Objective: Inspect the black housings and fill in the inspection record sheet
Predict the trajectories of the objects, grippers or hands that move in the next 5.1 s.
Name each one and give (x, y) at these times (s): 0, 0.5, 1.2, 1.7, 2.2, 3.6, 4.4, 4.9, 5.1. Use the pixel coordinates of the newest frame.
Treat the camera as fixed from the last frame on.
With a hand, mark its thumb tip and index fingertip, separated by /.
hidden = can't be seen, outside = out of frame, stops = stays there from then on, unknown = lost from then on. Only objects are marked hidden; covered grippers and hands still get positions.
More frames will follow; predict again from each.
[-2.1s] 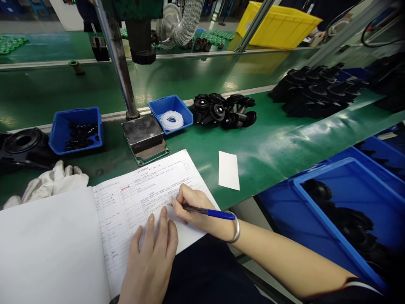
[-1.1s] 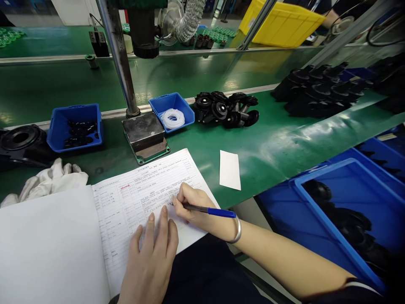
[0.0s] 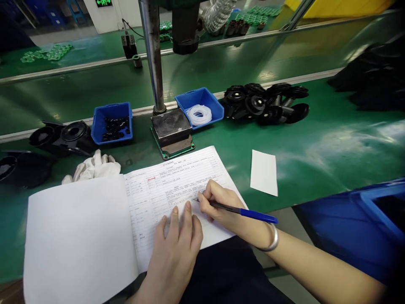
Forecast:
blue ballpoint pen: (239, 211) (241, 212) (239, 211) (240, 211) (251, 197) (252, 234) (258, 234) (262, 234) (259, 235)
left hand: (191, 235)/(196, 217) (193, 237)/(197, 218) (194, 239)/(198, 218) (193, 239)/(198, 219) (194, 245)/(199, 221) (189, 246)/(196, 222) unknown
right hand: (199, 196)/(209, 202) (201, 196)/(211, 203) (203, 197)/(212, 201) (203, 196)/(212, 202) (208, 184)/(217, 193) (209, 217)/(217, 225) unknown

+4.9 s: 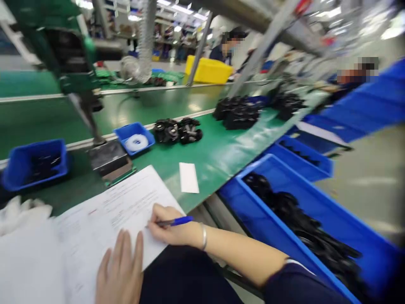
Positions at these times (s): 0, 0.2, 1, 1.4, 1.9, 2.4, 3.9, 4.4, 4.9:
right hand: (148, 225)/(153, 225) (144, 226)/(150, 226) (139, 224)/(146, 226) (143, 221)/(149, 223) (144, 224)/(150, 223) (144, 223)/(149, 224) (145, 225)/(150, 223) (143, 221)/(150, 222) (141, 221)/(147, 222)

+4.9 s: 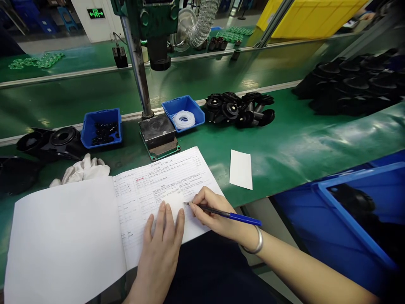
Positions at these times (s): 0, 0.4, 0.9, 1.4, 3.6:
blue ballpoint pen: (227, 215) (225, 214) (224, 215) (229, 213) (277, 158)
small white paper slip: (175, 200) (175, 200) (175, 200) (175, 200) (234, 156)
left hand: (175, 234)/(184, 211) (177, 236)/(184, 212) (178, 237)/(185, 213) (179, 238)/(185, 214) (159, 252)/(176, 228)
right hand: (192, 205)/(198, 207) (193, 207)/(200, 210) (192, 208)/(200, 210) (194, 206)/(203, 209) (253, 150)/(260, 146)

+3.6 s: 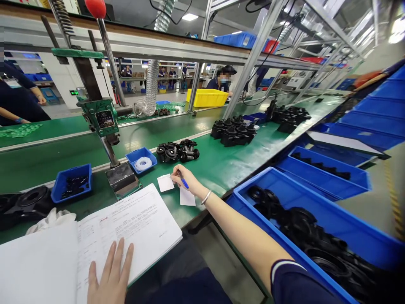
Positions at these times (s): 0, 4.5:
blue ballpoint pen: (182, 179) (183, 209)
right hand: (170, 177)/(175, 174) (178, 208)/(178, 206)

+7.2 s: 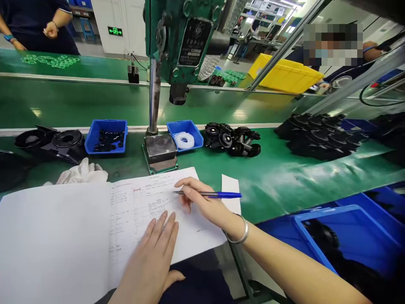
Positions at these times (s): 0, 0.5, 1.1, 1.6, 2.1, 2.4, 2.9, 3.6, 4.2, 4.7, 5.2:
blue ballpoint pen: (211, 194) (207, 196) (200, 214) (199, 213) (199, 212) (198, 212) (200, 212) (200, 211) (200, 210) (201, 209) (208, 208)
left hand: (185, 270)/(180, 225) (168, 247)/(174, 224) (166, 243)/(172, 221) stops
right hand: (185, 187)/(178, 191) (176, 194)/(185, 199) (171, 207)/(179, 210) (171, 207)/(179, 209) (172, 206)/(179, 206) (172, 206)/(179, 207) (173, 205)/(179, 206) (173, 205)/(180, 206) (174, 204)/(181, 206) (174, 203)/(182, 204) (179, 201)/(186, 204)

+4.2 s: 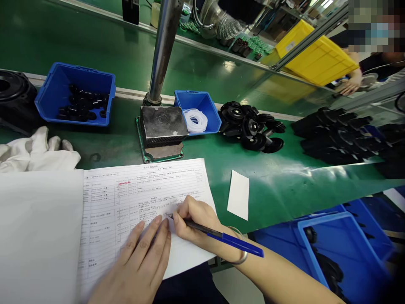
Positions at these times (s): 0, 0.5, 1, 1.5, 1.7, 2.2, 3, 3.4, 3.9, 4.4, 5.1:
blue ballpoint pen: (218, 235) (219, 232) (231, 233) (223, 234) (222, 233) (233, 217) (229, 239) (228, 235) (242, 217) (295, 256) (294, 289)
left hand: (159, 266)/(170, 232) (160, 264)/(170, 232) (162, 267)/(170, 234) (159, 264)/(174, 233) (158, 263)/(174, 232) (158, 266)/(176, 235) (160, 268)/(179, 235) (160, 266)/(179, 235) (162, 269)/(180, 236) (172, 285)/(191, 257) (181, 293)/(200, 264)
right hand: (176, 215)/(187, 220) (177, 213)/(189, 218) (183, 210)/(195, 217) (179, 218)/(190, 220) (178, 218)/(190, 219) (186, 206)/(197, 210) (187, 223)/(197, 225) (185, 221)/(197, 223) (200, 206)/(208, 211) (255, 209)/(238, 211) (288, 270)/(280, 269)

